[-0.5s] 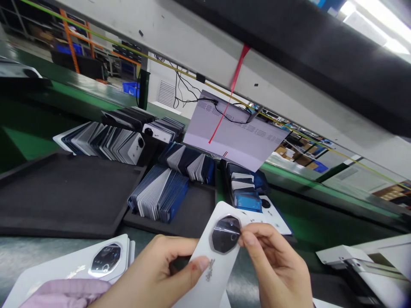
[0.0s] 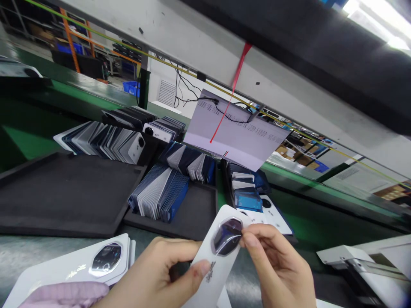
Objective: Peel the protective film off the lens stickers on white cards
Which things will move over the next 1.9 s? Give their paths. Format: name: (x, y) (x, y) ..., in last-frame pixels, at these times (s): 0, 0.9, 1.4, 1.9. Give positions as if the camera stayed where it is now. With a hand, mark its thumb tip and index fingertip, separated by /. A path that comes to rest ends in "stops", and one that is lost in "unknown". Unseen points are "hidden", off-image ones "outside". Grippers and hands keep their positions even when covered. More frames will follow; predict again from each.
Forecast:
white phone back panel with black lens: (213, 261) (216, 262) (223, 268) (214, 295)
clear lens protective film: (228, 237) (229, 240) (233, 238) (209, 269)
left hand: (212, 260)/(215, 294) (214, 269)/(210, 307) (195, 273)/(207, 259) (72, 283)/(86, 251)
right hand: (242, 231)/(239, 239) (244, 232)/(239, 244) (235, 237)/(236, 251) (212, 265)/(225, 274)

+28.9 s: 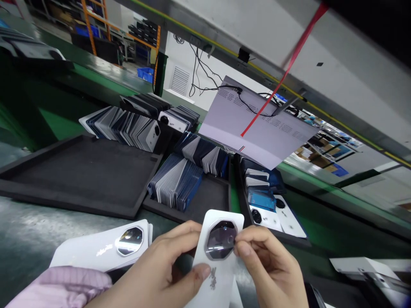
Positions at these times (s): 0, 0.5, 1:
right hand: (235, 237)/(233, 249) (234, 236)/(233, 247) (231, 233)/(235, 238)

